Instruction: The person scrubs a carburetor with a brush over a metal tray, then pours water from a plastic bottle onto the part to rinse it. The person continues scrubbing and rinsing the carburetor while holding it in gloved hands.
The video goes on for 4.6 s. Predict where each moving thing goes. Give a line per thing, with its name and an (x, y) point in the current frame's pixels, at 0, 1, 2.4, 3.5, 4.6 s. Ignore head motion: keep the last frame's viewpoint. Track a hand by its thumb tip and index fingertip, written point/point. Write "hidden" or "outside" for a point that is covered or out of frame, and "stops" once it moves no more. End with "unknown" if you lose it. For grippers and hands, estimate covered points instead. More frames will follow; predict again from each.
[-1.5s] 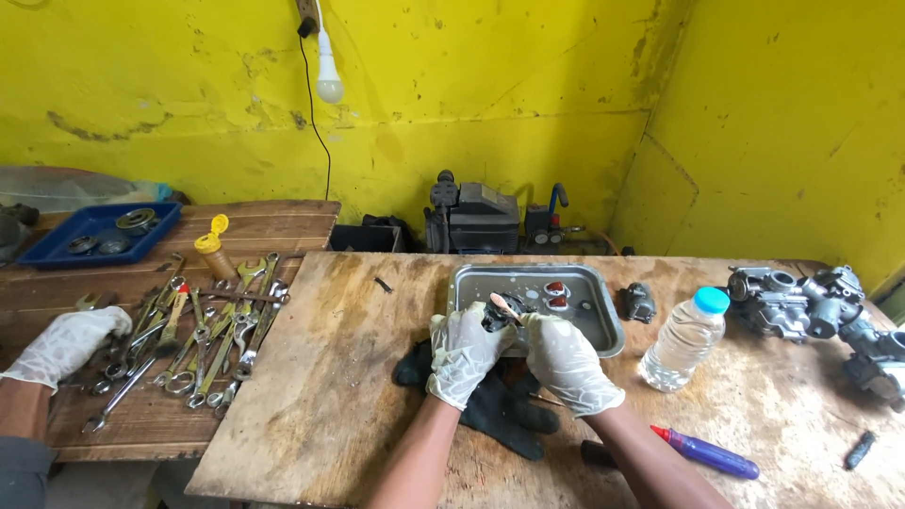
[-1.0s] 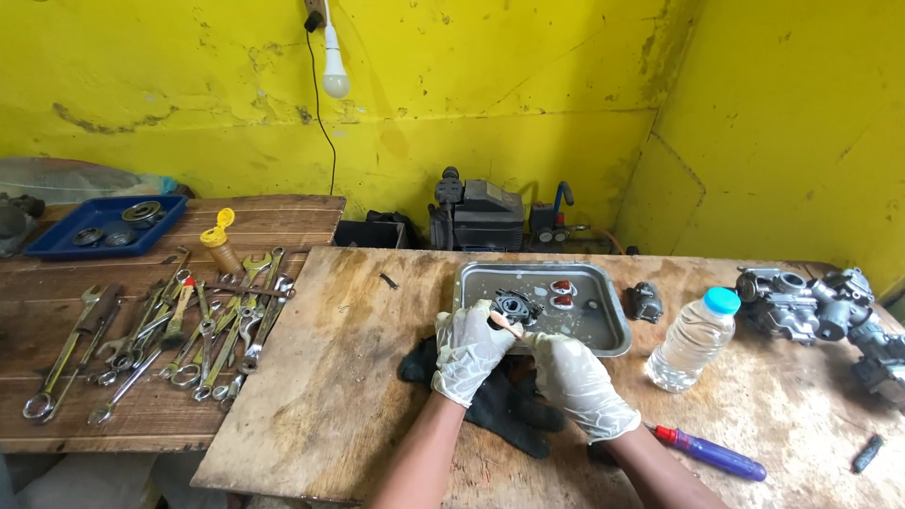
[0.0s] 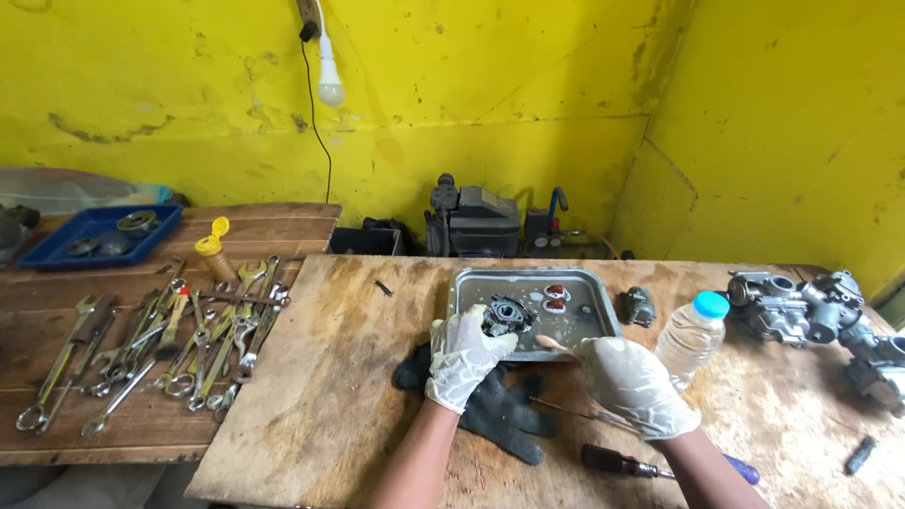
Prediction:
dark metal carburetor body: (505, 317) (506, 317) (517, 312) (506, 297) (499, 295)
pink toothbrush: (587, 356) (581, 356) (585, 350) (551, 305) (524, 292)
left hand: (515, 338)/(486, 311) (519, 334)/(494, 324) (525, 282)/(496, 290) (495, 279)/(485, 269) (500, 271)/(495, 278)
right hand: (594, 360)/(546, 335) (583, 370)/(586, 354) (599, 347)/(541, 324) (541, 309)/(550, 306) (537, 288)/(530, 305)

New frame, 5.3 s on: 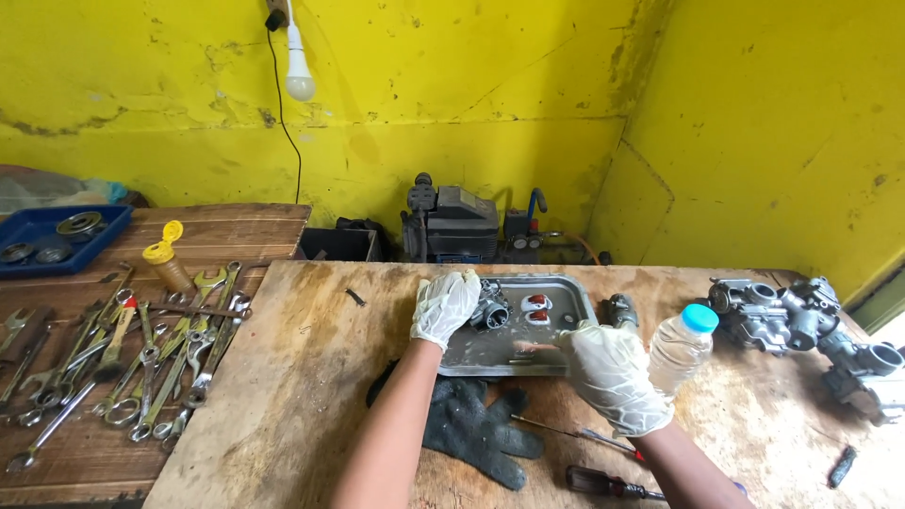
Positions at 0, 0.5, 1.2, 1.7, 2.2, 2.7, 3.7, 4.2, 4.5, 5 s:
pink toothbrush: (570, 348) (569, 343) (567, 351) (557, 355) (531, 336) (517, 337) (508, 334) (515, 350) (517, 343) (503, 350)
left hand: (475, 292)/(468, 280) (510, 292)/(487, 300) (485, 284)/(465, 304) (455, 299)/(467, 287) (481, 300)/(472, 289) (481, 304)/(467, 302) (463, 304)/(464, 304) (463, 302)/(471, 298) (464, 300)/(467, 309) (462, 301)/(464, 313)
right hand: (568, 347)/(566, 348) (586, 352)/(583, 350) (582, 358)/(583, 354) (561, 361)/(557, 355) (538, 366)/(539, 344) (518, 360)/(518, 349) (521, 359)/(507, 327) (526, 377)/(516, 338) (520, 379)/(511, 338) (509, 385)/(504, 343)

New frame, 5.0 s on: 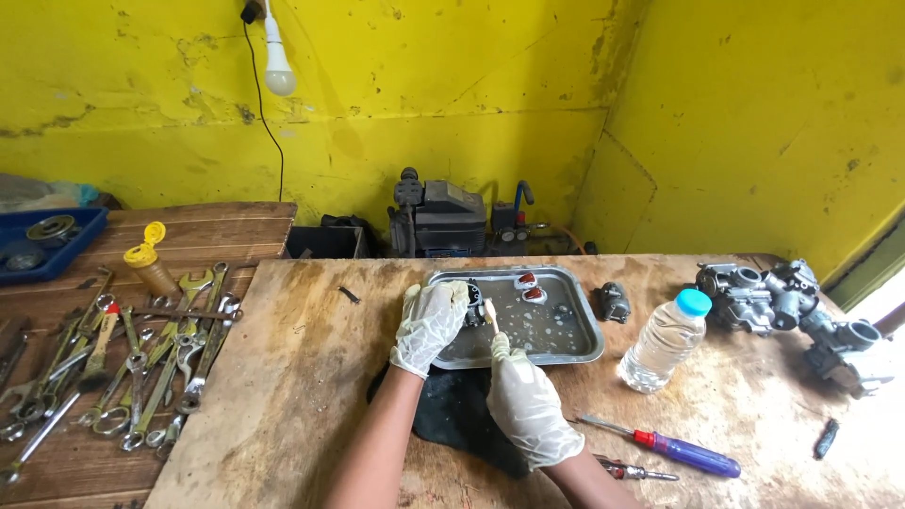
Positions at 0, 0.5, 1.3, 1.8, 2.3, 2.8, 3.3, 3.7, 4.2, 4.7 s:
pink toothbrush: (499, 342) (493, 356) (489, 357) (492, 344) (493, 353) (546, 356) (499, 351) (530, 322) (532, 317) (534, 325)
left hand: (457, 295)/(460, 307) (458, 296)/(458, 312) (459, 294)/(454, 314) (460, 293)/(461, 306) (455, 295)/(454, 317) (468, 291)/(453, 288) (481, 316)/(463, 303) (467, 291)/(449, 297) (472, 302)/(454, 298) (472, 299)/(460, 300)
right hand: (507, 376)/(501, 335) (507, 388)/(495, 346) (503, 383)/(486, 344) (507, 367)/(482, 334) (512, 378)/(488, 343) (556, 383)/(559, 367) (512, 370)/(521, 348) (514, 328)/(532, 327) (519, 326)/(529, 322) (519, 319)/(545, 320)

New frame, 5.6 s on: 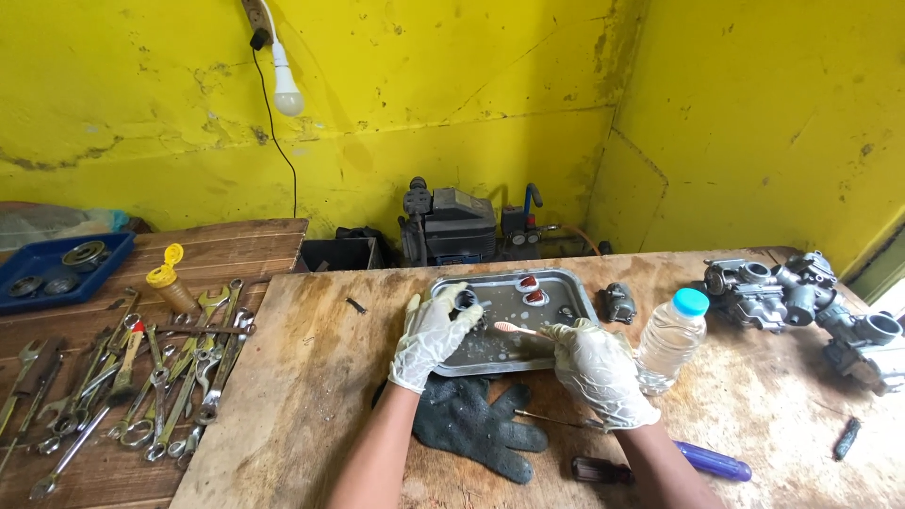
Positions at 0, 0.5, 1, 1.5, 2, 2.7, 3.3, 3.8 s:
pink toothbrush: (552, 336) (550, 327) (534, 326) (537, 308) (549, 294) (515, 329) (499, 343) (516, 355)
left hand: (480, 306)/(467, 282) (463, 296)/(458, 285) (466, 297)/(465, 285) (455, 306)/(462, 290) (466, 300)/(464, 286) stops
right hand: (544, 331)/(558, 341) (544, 344)/(560, 342) (514, 332)/(536, 330) (527, 317)/(541, 313) (546, 316)/(542, 311) (529, 347)/(521, 332) (516, 366)/(505, 343) (535, 367)/(530, 343)

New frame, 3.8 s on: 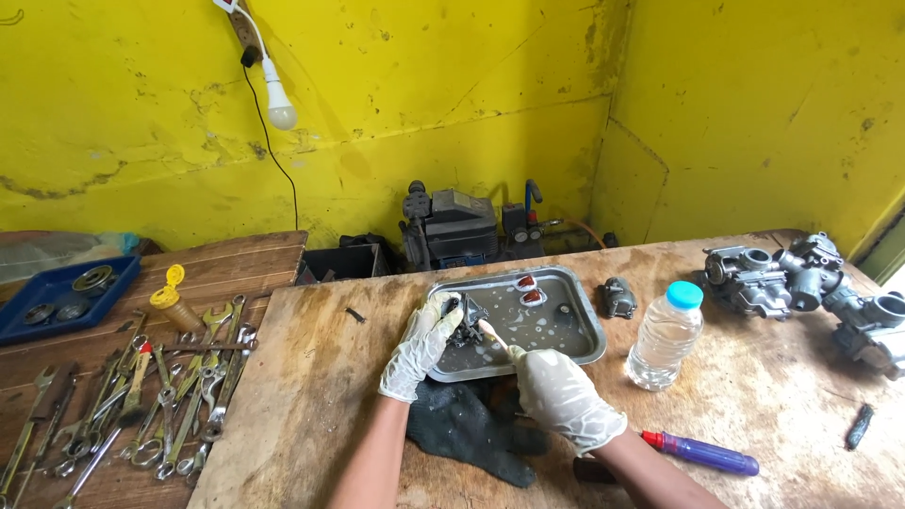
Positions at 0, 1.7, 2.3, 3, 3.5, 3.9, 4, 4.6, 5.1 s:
pink toothbrush: (515, 355) (509, 352) (514, 355) (539, 336) (536, 346) (539, 344) (539, 344) (527, 329) (531, 326)
left hand: (462, 304)/(457, 287) (452, 294)/(456, 305) (455, 293)/(459, 305) (455, 292)/(456, 295) (452, 299)/(454, 305) (440, 305)/(443, 292) stops
right hand: (535, 366)/(529, 342) (531, 377)/(516, 353) (529, 377)/(518, 353) (550, 348)/(552, 344) (555, 363)/(547, 347) (553, 354)/(555, 343) (550, 353)/(554, 344) (556, 357)/(543, 346) (553, 345)/(540, 328)

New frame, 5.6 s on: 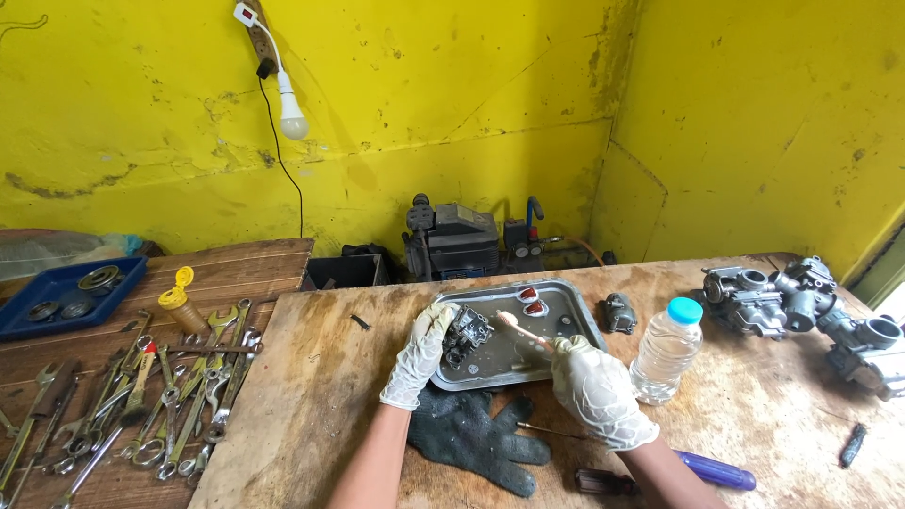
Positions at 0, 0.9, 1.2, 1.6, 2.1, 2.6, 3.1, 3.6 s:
clear plastic bottle with blue cap: (666, 351) (666, 351) (666, 351) (665, 351) (616, 330) (557, 322) stops
left hand: (448, 312)/(458, 305) (445, 311)/(456, 304) (437, 308)/(446, 297) (439, 307)/(450, 297) (457, 308)/(457, 299) (468, 309)/(470, 302) (472, 310)/(471, 298) (480, 313)/(474, 302)
right hand: (566, 359)/(558, 345) (636, 383)/(647, 347) (694, 372)/(710, 351) (638, 369)/(674, 323) (620, 329)/(623, 322) (580, 326)/(580, 304) (560, 308)/(578, 312) (561, 310)/(577, 315)

